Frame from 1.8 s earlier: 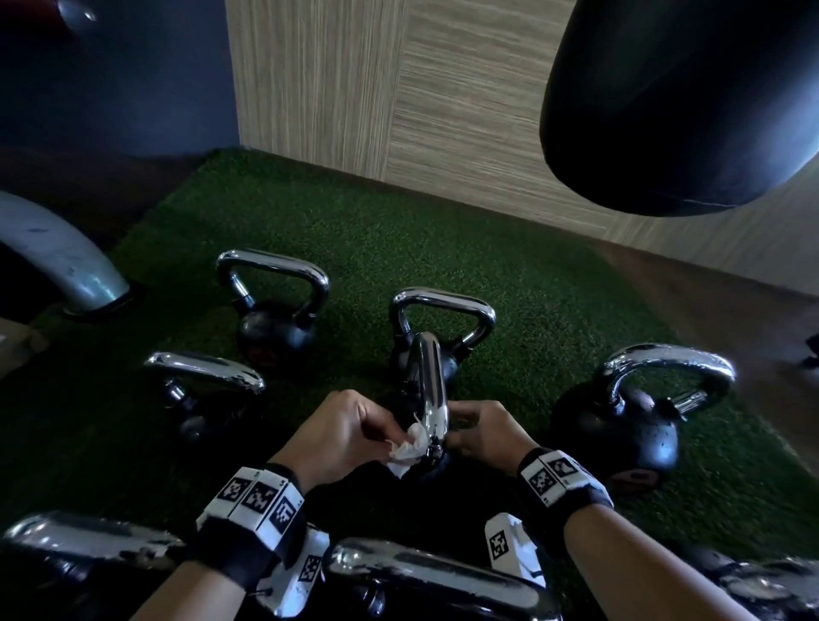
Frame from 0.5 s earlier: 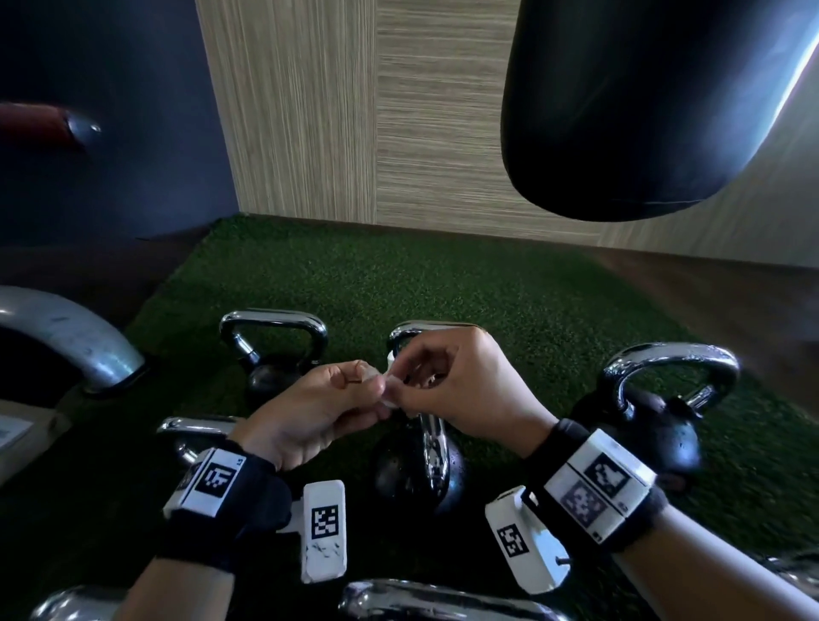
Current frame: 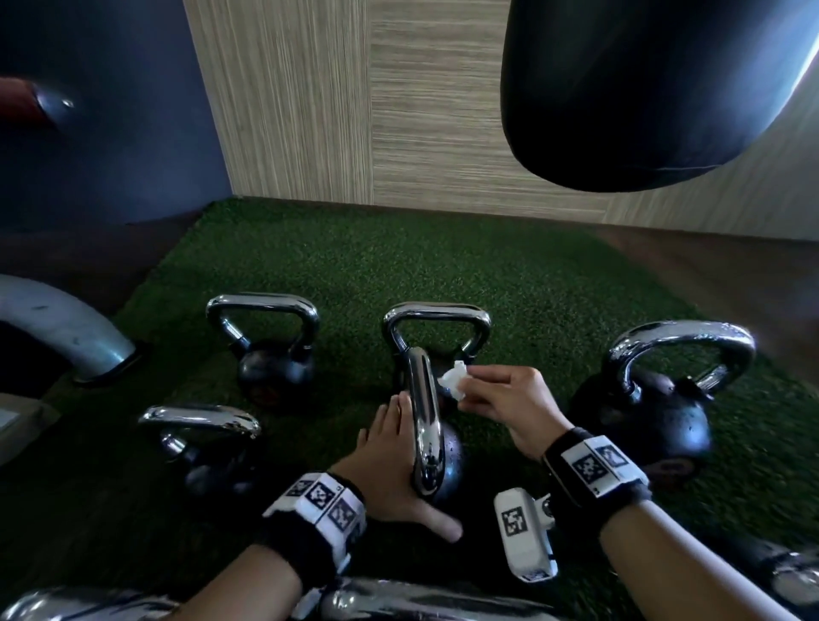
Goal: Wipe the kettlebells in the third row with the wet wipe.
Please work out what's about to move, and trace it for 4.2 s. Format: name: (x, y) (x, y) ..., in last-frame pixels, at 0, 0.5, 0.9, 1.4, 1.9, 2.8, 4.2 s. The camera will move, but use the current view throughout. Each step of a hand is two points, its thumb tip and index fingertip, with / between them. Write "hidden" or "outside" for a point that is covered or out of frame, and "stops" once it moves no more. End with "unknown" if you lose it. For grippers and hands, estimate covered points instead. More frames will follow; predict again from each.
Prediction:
white wet wipe: (453, 380) (430, 386) (432, 366) (418, 352) (403, 405) hidden (428, 371)
small black kettlebell with chrome handle: (429, 442) (419, 433) (417, 429) (410, 420) (406, 422) (412, 436) (413, 436)
left hand: (458, 534)/(420, 398) (428, 488)/(418, 412) (424, 480)/(416, 406) (423, 466)/(416, 398) (419, 469)/(405, 417) (423, 492)/(420, 409) (421, 491)/(409, 403)
right hand: (459, 383)/(460, 376) (425, 391)/(428, 389) (427, 367)/(426, 360) (421, 359)/(417, 344) (406, 415)/(408, 400) (408, 451)/(405, 450) (413, 392)/(434, 380)

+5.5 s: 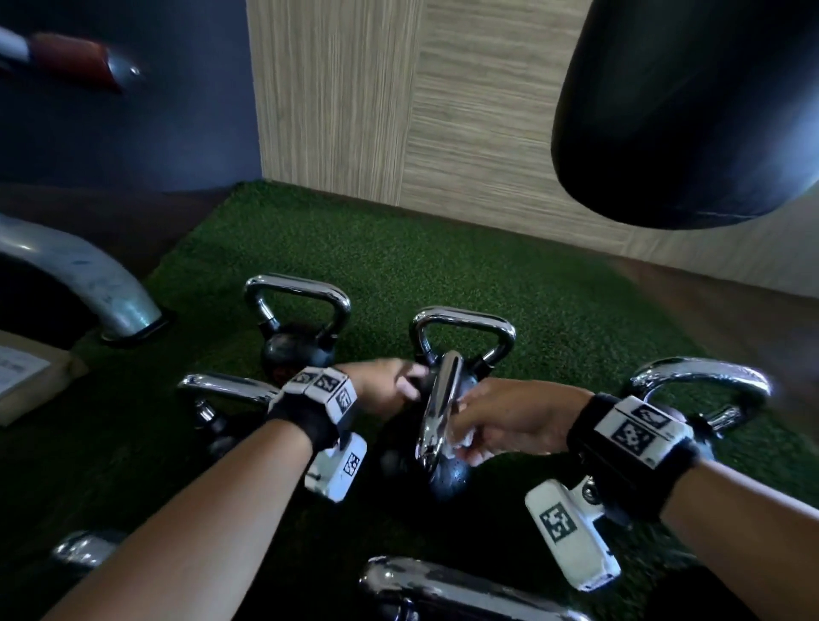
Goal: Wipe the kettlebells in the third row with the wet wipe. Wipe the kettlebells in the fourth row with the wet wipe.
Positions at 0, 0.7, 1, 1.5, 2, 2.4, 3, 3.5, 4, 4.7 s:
white wet wipe: hidden hidden hidden hidden hidden (509, 471) (546, 546) (580, 614) (501, 600) outside
small black kettlebell with chrome handle: (431, 435) (438, 434) (442, 445) (451, 462) (454, 456) (458, 463) stops
left hand: (393, 411)/(432, 373) (442, 372)/(458, 366) (416, 387)/(425, 373) (420, 430)/(423, 392) (392, 430)/(397, 379) (302, 586)/(339, 550) outside/(366, 587) outside outside/(412, 596) outside/(392, 574)
right hand: (451, 446)/(451, 446) (427, 445)/(459, 437) (488, 442)/(501, 426) (517, 431)/(535, 427) (530, 426)/(527, 430) (516, 497)/(491, 475) (540, 588)/(509, 526) outside/(555, 598) (514, 605)/(486, 585) outside

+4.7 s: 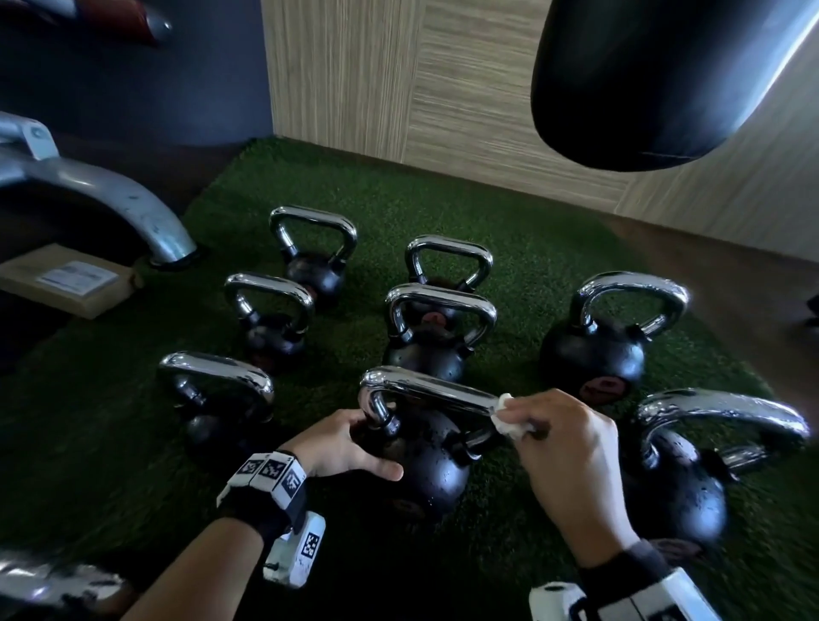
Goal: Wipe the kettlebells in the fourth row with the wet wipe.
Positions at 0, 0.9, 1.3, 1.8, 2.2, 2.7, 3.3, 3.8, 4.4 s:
white wet wipe: (509, 417) (507, 458) (520, 393) (470, 370) (445, 356) (465, 379) (383, 366) (362, 418) (371, 397)
left hand: (397, 478)/(386, 419) (398, 479)/(388, 442) (376, 329)/(384, 308) (463, 358)/(471, 345) (434, 357)/(450, 328) (456, 387)/(462, 371) (364, 378)/(371, 352) (357, 411)/(373, 407) (383, 394)/(379, 401)
right hand: (504, 417)/(499, 417) (489, 465)/(506, 460) (500, 411)/(519, 393) (444, 382)/(485, 336) (501, 426)/(529, 354) (448, 454)/(464, 435) (454, 451)/(465, 440) (455, 452)/(467, 437) (477, 487)/(473, 476)

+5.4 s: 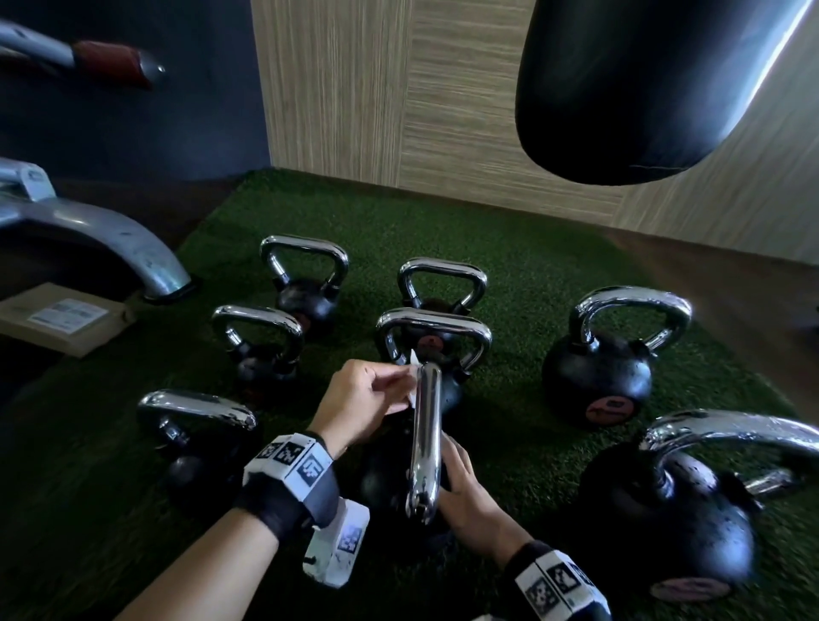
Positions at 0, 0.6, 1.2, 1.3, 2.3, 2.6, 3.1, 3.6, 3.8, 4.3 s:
white wet wipe: (413, 376) (412, 414) (398, 499) (396, 510) (395, 415) (436, 396) (445, 406) (440, 392) (442, 383) (426, 360)
medium black kettlebell with chrome handle: (415, 461) (416, 463) (419, 464) (420, 465) (422, 486) (422, 486) (426, 468) (417, 454) (416, 446) (410, 441)
left hand: (413, 381)/(422, 373) (408, 421)/(413, 408) (398, 508)/(405, 486) (400, 517)/(407, 499) (387, 425)/(383, 400) (379, 411)/(378, 378) (438, 541)/(420, 415) (425, 525)/(420, 408) (423, 517)/(421, 415) (416, 511)/(415, 412)
right hand: (418, 478)/(428, 422) (416, 480)/(430, 425) (415, 479)/(427, 426) (416, 479)/(428, 426) (397, 445)/(403, 391) (437, 404)/(447, 378) (433, 404)/(435, 402) (436, 391)/(432, 386) (439, 374)/(435, 371) (439, 381)/(422, 356)

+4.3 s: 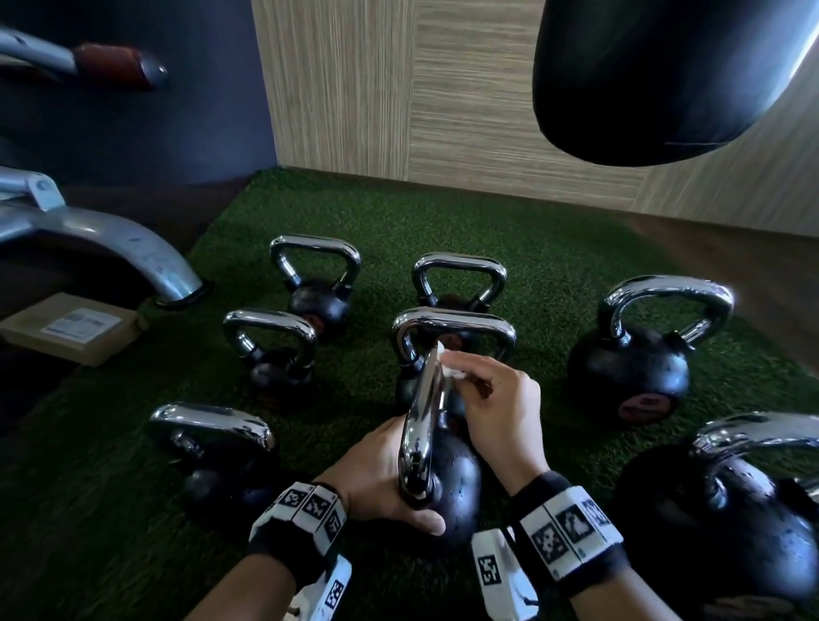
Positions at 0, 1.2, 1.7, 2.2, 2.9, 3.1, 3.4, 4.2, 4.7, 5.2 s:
white wet wipe: (448, 364) (425, 471) (436, 478) (448, 485) (467, 442) (471, 417) (474, 402) (471, 451) (478, 465) (486, 482)
medium black kettlebell with chrome handle: (434, 451) (420, 445) (431, 454) (438, 470) (442, 471) (445, 472) (445, 470) (444, 467) (437, 473) (441, 465)
left hand: (442, 525)/(437, 417) (425, 500)/(431, 432) (441, 530)/(443, 431) (439, 557)/(438, 423) (440, 563)/(447, 430) (441, 560)/(436, 425) (443, 557)/(429, 423) (418, 557)/(423, 423) (428, 404)/(473, 379) (445, 401)/(441, 393)
right hand: (463, 385)/(443, 360) (422, 472)/(419, 452) (418, 449)/(406, 456) (439, 509)/(421, 488) (435, 464)/(453, 434) (450, 422)/(467, 407) (463, 396)/(471, 397) (456, 454)/(456, 454) (437, 442)/(461, 486) (440, 511)/(490, 512)

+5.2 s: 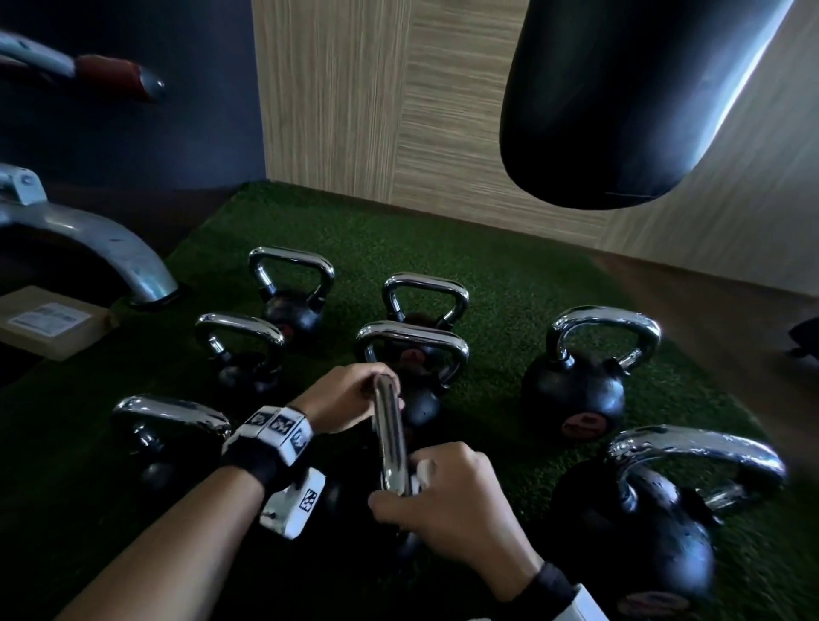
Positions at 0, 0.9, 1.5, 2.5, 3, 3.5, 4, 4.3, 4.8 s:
white wet wipe: (421, 475) (477, 452) (514, 562) outside outside outside outside outside outside
medium black kettlebell with chrome handle: (388, 464) (380, 481) stops
left hand: (398, 407)/(394, 399) (339, 449)/(327, 436) (300, 508)/(319, 477) outside outside outside outside outside outside
right hand: (376, 498)/(423, 502) (434, 465)/(440, 429) (489, 599)/(466, 535) outside outside outside outside outside outside

